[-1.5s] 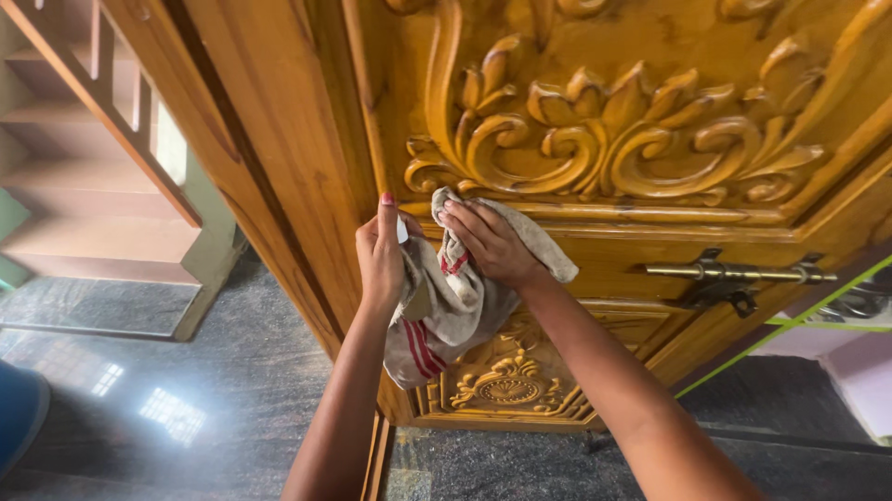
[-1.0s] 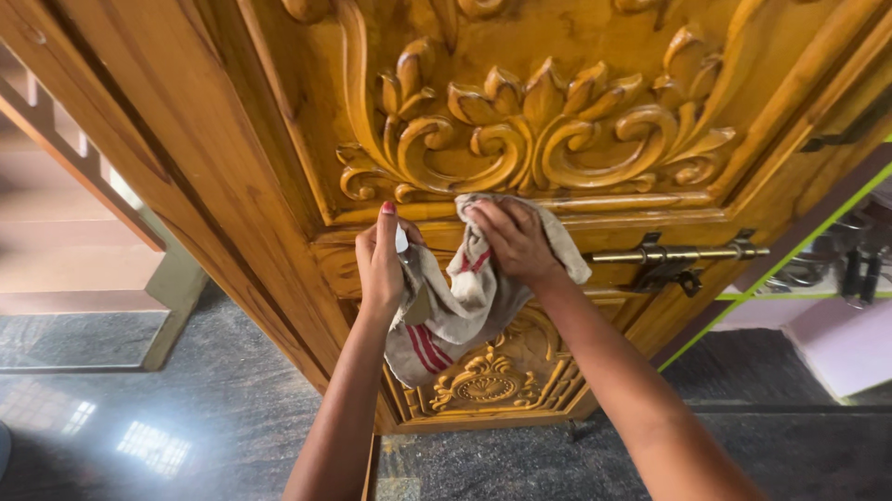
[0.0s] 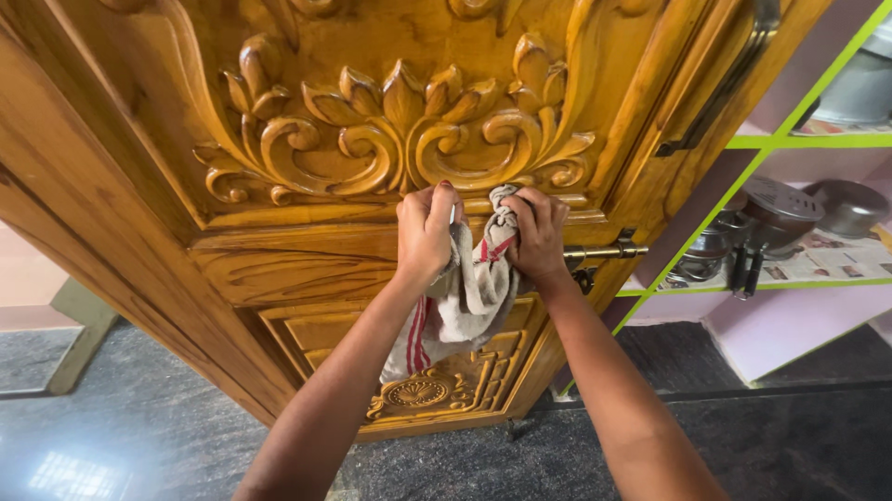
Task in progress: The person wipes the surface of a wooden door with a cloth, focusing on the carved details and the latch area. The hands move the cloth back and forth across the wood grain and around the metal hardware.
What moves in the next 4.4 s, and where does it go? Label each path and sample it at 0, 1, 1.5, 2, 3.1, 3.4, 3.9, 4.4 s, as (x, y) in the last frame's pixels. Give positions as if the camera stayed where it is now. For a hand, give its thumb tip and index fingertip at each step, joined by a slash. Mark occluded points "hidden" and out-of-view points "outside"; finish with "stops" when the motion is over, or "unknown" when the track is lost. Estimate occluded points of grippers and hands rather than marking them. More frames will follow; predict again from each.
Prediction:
beige cloth with red stripes: (461, 292) (451, 301) (434, 292) (456, 281) (421, 270) (423, 273) (440, 274) (458, 240)
small spray bottle with white nozzle: (453, 223) (413, 204) (395, 195) (401, 198) stops
left hand: (445, 180)/(457, 220) (399, 178)/(411, 207) (394, 149)/(411, 192) (401, 153)/(414, 194) stops
right hand: (507, 224)/(508, 199) (513, 227)/(505, 199) (512, 220)/(510, 196) (518, 167)/(510, 147) (427, 188)/(424, 158) (434, 209)/(426, 172) (518, 197)/(509, 162) (478, 139)/(513, 90)

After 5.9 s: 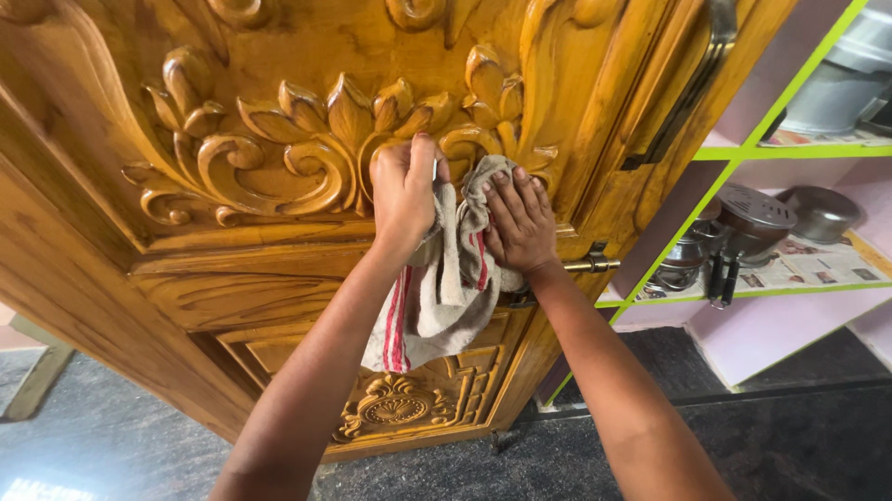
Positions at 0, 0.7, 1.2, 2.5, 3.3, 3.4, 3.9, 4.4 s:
beige cloth with red stripes: (443, 278) (459, 281) (462, 285) (440, 282) (445, 261) (448, 258) (451, 260) (457, 256)
left hand: (424, 132)/(440, 177) (481, 130)/(481, 177) (494, 126)/(493, 164) (409, 131)/(428, 171) (443, 57)/(455, 115) (445, 53)/(458, 112) (475, 54)/(482, 116) (481, 58)/(486, 120)

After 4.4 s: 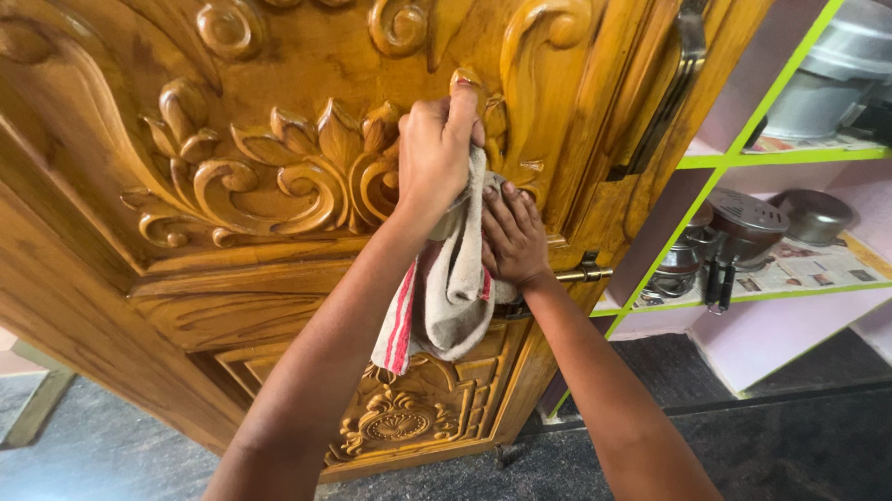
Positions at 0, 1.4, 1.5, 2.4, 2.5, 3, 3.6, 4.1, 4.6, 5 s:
beige cloth with red stripes: (449, 271) (421, 259) (426, 253) (432, 271) (432, 272) (423, 260) (417, 272) (422, 280) (410, 277) (412, 279)
left hand: (464, 83)/(472, 140) (364, 119)/(389, 174) (365, 118)/(389, 174) (370, 119)/(392, 175) (371, 119)/(393, 173) (377, 127)/(397, 180) (374, 123)/(391, 176) (377, 127)/(395, 181) stops
right hand: (481, 234)/(479, 200) (453, 154)/(489, 105) (445, 133)/(477, 77) (487, 122)/(483, 103) (484, 115)/(486, 94) (442, 132)/(447, 89) (472, 148)/(483, 110) (476, 141)/(486, 121) (462, 202)/(491, 157) (458, 194)/(493, 144)

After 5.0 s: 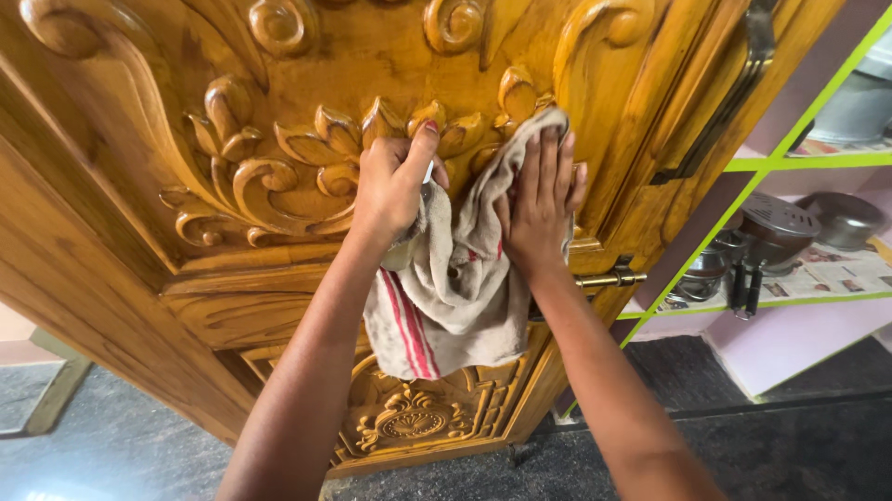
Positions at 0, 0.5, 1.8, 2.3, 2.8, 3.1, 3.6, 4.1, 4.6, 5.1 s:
beige cloth with red stripes: (453, 278) (447, 280) (441, 284) (441, 276) (445, 293) (452, 289) (462, 284) (463, 289) (454, 299) (450, 273)
small spray bottle with white nozzle: (426, 182) (428, 183) (425, 185) (421, 181) (430, 182) (427, 184) (429, 185) (426, 185) (431, 181) (425, 160)
left hand: (430, 126)/(438, 181) (432, 131)/(440, 184) (429, 131)/(437, 185) (425, 126)/(433, 179) (435, 128)/(442, 180) (434, 128)/(440, 180) (435, 131)/(441, 183) (432, 131)/(438, 182) (440, 128)/(445, 177) (451, 160)/(426, 176)
right hand: (497, 193)/(537, 142) (479, 192)/(501, 147) (483, 222)/(497, 182) (490, 182)/(490, 149) (512, 203)/(534, 167) (518, 204)/(535, 164) (501, 213)/(548, 164) (515, 197)/(551, 159) (539, 252)/(560, 206) (471, 217)/(489, 172)

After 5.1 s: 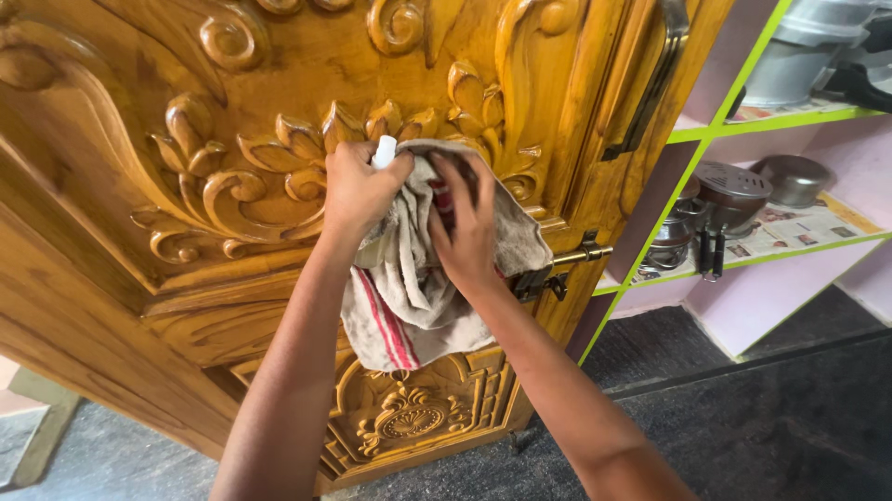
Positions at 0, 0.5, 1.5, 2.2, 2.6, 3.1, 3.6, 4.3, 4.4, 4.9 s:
beige cloth with red stripes: (421, 264) (424, 274) (440, 254) (423, 261) (403, 280) (436, 296) (464, 287) (500, 283) stops
small spray bottle with white nozzle: (383, 159) (391, 168) (384, 164) (313, 256) (336, 262) (384, 249) (418, 249) (478, 247) (483, 245) (496, 247)
left hand: (407, 156)/(387, 174) (410, 171)/(393, 179) (408, 148)/(384, 186) (280, 212)/(326, 228) (308, 219)/(354, 247) (366, 208)/(399, 241) (406, 202)/(431, 237) (473, 213)/(477, 245) (477, 214)/(482, 240) (491, 218)/(492, 240)
right hand: (435, 209)/(446, 164) (461, 251)/(504, 215) (445, 216)/(466, 158) (396, 204)/(434, 123) (378, 234)/(373, 188) (438, 274)/(415, 240) (512, 254)/(504, 222) (506, 256)/(516, 236) stops

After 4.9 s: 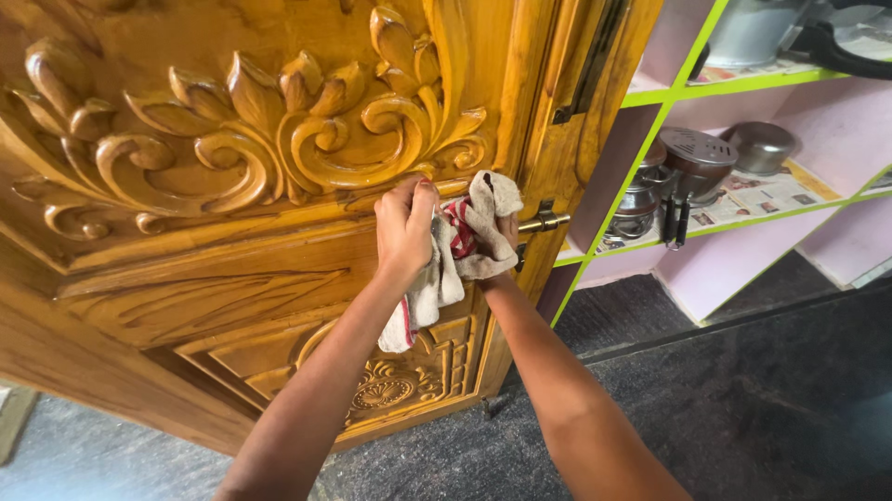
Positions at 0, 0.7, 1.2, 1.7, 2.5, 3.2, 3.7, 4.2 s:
beige cloth with red stripes: (449, 257) (452, 256) (450, 256) (437, 249) (432, 234) (406, 230) (418, 197) (428, 185)
small spray bottle with white nozzle: (433, 214) hidden hidden hidden hidden (367, 105) (364, 108) (367, 114)
left hand: (426, 182)/(431, 207) (451, 148)/(453, 175) (453, 129)/(452, 167) (443, 98)/(444, 148) (435, 14)/(442, 71) (361, 41)/(384, 106) (362, 46)/(380, 110) (366, 52)/(382, 116)
right hand: (457, 223)/(462, 202) (457, 228)/(473, 194) (456, 226)/(471, 193) (451, 228)/(470, 195) (444, 236)/(466, 196) (452, 222)/(468, 201) (436, 118)/(491, 46) (434, 86)/(476, 11)

